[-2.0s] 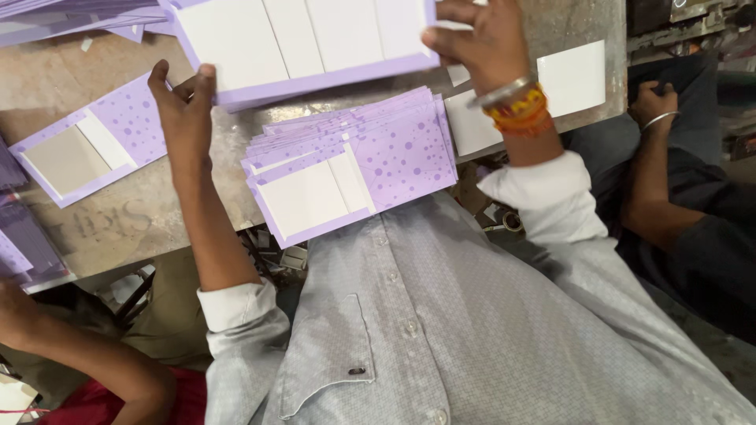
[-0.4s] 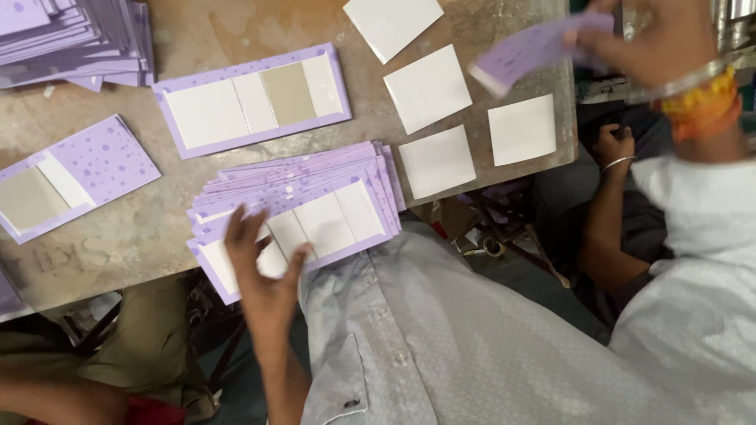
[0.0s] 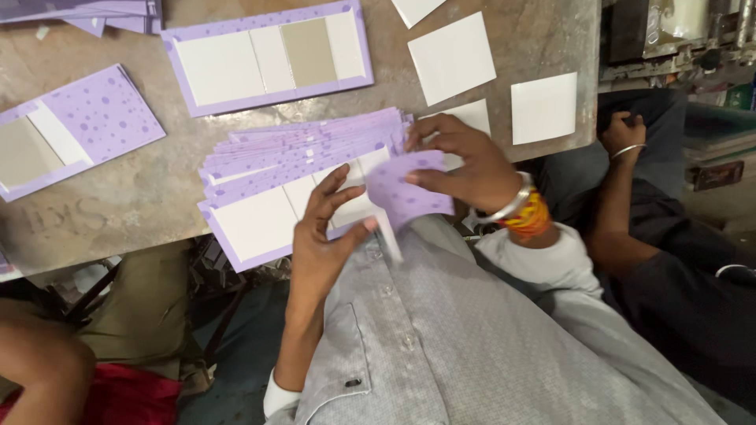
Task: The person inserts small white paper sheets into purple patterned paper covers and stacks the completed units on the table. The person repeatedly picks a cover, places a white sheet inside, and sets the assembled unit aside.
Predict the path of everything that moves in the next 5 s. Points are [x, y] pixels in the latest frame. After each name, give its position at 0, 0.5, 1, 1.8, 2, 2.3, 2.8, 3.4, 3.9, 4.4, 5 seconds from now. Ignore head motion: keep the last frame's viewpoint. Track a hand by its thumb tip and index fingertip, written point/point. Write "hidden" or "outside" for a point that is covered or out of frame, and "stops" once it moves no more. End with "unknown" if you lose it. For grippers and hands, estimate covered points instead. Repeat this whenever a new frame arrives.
purple cover with white panels: [300, 210] [282, 216] [294, 204] [308, 203] stops
purple dotted sheet with white back: [408, 192] [357, 196] [360, 185] [361, 184] [361, 184] [361, 183] [361, 183] [362, 182] [360, 183] [375, 178] [375, 178]
left hand: [379, 234]/[354, 187] [340, 216]/[326, 203] [337, 201]/[321, 198] [337, 203]/[318, 205] [338, 204]/[319, 205] [336, 202]/[318, 204] [337, 201]/[316, 203] [338, 202]/[307, 191] [341, 202]/[292, 172] [338, 221]/[299, 155] [227, 100]/[161, 55]
right hand: [411, 183]/[410, 157] [376, 181]/[383, 165] [373, 168]/[399, 152] [375, 169]/[395, 150] [375, 170]/[395, 150] [375, 169]/[396, 148] [376, 169]/[396, 140] [385, 151]/[406, 117] [393, 185]/[421, 108] [407, 172]/[444, 98] [355, 53]/outside

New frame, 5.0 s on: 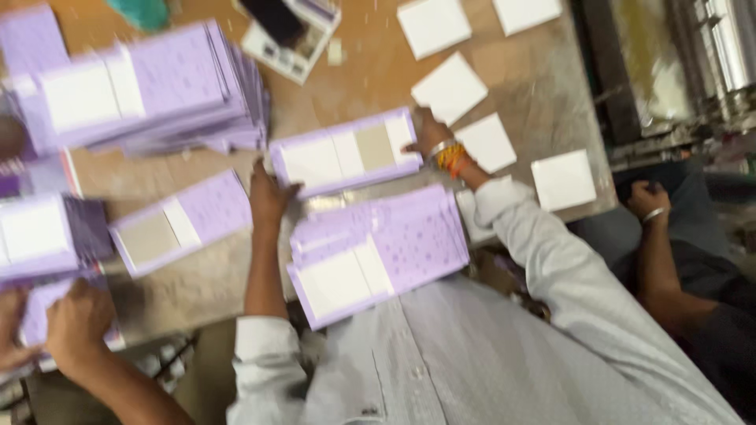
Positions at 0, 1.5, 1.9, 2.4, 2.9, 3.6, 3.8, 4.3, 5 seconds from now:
purple cover with white and grey panels: [346, 153] [340, 146] [343, 137] [365, 184] [384, 266] [358, 267] [361, 264] [378, 258] [382, 247]
purple dotted sheet with white back: [563, 181] [563, 181] [563, 181] [563, 181] [563, 181] [561, 183] [570, 186] [577, 205] [431, 232]
left hand: [301, 188]/[259, 157] [288, 179]/[242, 155] [278, 172]/[235, 162] [294, 222]/[241, 183] [320, 311]/[273, 268] [297, 277]/[256, 247] [313, 270]/[277, 236] [396, 272]/[385, 230] [406, 267]/[394, 249]
right hand: [402, 150]/[421, 106] [402, 129]/[422, 95] [403, 121]/[414, 88] [449, 160]/[476, 114] [455, 235]/[471, 202] [603, 201]/[584, 180] [606, 200]/[595, 183] [610, 215]/[624, 210] [462, 230]/[476, 226]

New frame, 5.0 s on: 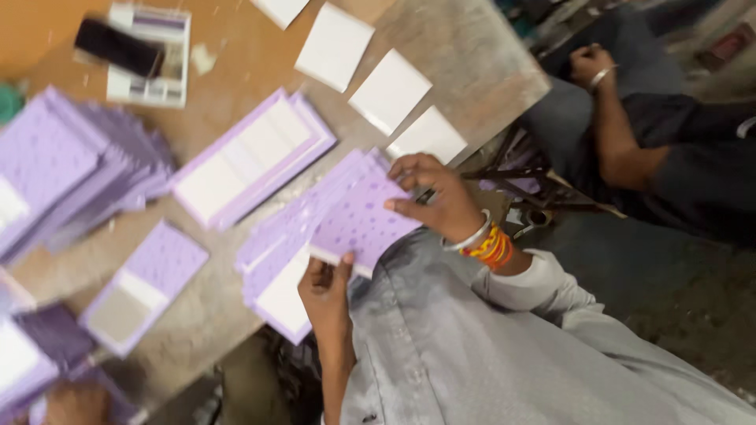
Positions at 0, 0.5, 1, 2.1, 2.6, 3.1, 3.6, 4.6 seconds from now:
purple dotted sheet with white back: [360, 221] [350, 231] [354, 226] [351, 221] [349, 219] [349, 215] [339, 215] [339, 215]
left hand: [352, 261]/[336, 244] [332, 256]/[326, 257] [337, 255]/[326, 262] [340, 252]/[326, 259] [341, 249]/[326, 258] [342, 250]/[325, 257] [343, 249]/[314, 249] [276, 271]/[237, 275]
right hand: [390, 210]/[404, 199] [372, 214]/[384, 200] [378, 217]/[389, 201] [379, 216]/[389, 197] [380, 213]/[391, 178] [364, 185]/[379, 150] [413, 223]/[425, 186] [396, 178]/[396, 137]

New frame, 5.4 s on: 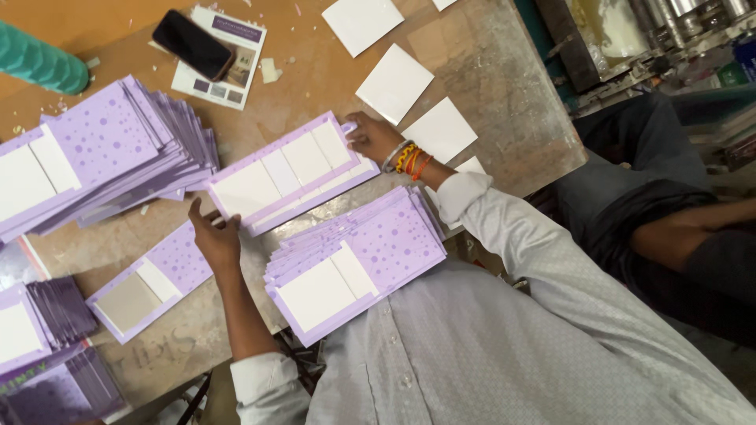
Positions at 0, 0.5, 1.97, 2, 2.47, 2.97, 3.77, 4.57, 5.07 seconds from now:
pinkish purple cover with white panels: [283, 170] [273, 181] [436, 160] [436, 160] [436, 160] [425, 214] [389, 265] [368, 266] [359, 261]
purple dotted sheet with white back: [444, 4] [444, 4] [444, 4] [444, 4] outside [420, 114] [417, 181] [396, 248] [396, 247]
left hand: [238, 219]/[198, 202] [223, 260]/[165, 231] unknown
right hand: [351, 147]/[349, 118] [345, 134]/[352, 98] outside outside outside [509, 114]/[515, 113] [466, 176]/[472, 174] [430, 223]/[437, 216] [425, 220]/[436, 213]

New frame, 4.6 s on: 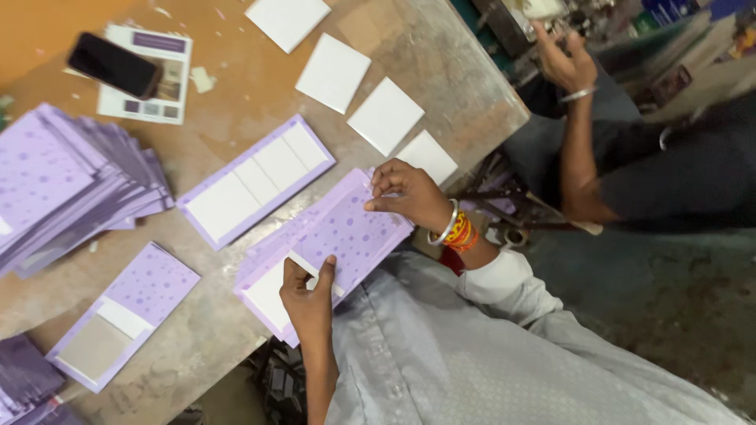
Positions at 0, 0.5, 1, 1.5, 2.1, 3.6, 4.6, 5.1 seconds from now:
purple dotted sheet with white back: [348, 236] [351, 232] [350, 229] [351, 231] [352, 229] [357, 223] stops
purple cover with white panels: [256, 181] [256, 181] [256, 181] [256, 181] [256, 181] [256, 181] [257, 165] [250, 168]
left hand: [333, 256]/[328, 259] [337, 251]/[320, 261] [332, 252]/[318, 264] [330, 252]/[316, 264] [331, 252]/[315, 263] [256, 238]/[203, 223] [214, 222]/[182, 223] [205, 261]/[106, 240]
right hand: [370, 208]/[377, 199] [369, 204]/[379, 195] [367, 207]/[376, 198] [366, 208]/[376, 196] [366, 208]/[379, 181] [385, 162]/[383, 128] [309, 131]/[303, 96] [337, 127]/[350, 61]

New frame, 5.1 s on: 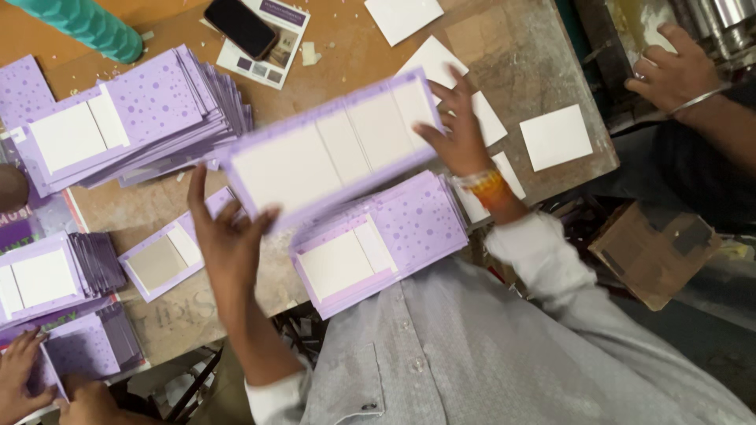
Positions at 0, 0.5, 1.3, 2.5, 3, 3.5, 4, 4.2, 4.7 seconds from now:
purple cover with white panels: [331, 151] [375, 262] [369, 262] [373, 270] stops
purple dotted sheet with white back: [433, 61] [433, 61] [433, 61] [424, 244] [427, 242] stops
left hand: [276, 219]/[206, 177] [332, 316]/[268, 289] [314, 296]/[269, 286] [409, 269]/[396, 260] [414, 270]/[399, 271] stops
right hand: [418, 134]/[449, 79] [440, 240]/[456, 199] [474, 74]/[456, 55] [449, 221]/[454, 207] [448, 221]/[459, 211] [444, 224]/[453, 210] [443, 225]/[456, 197] stops

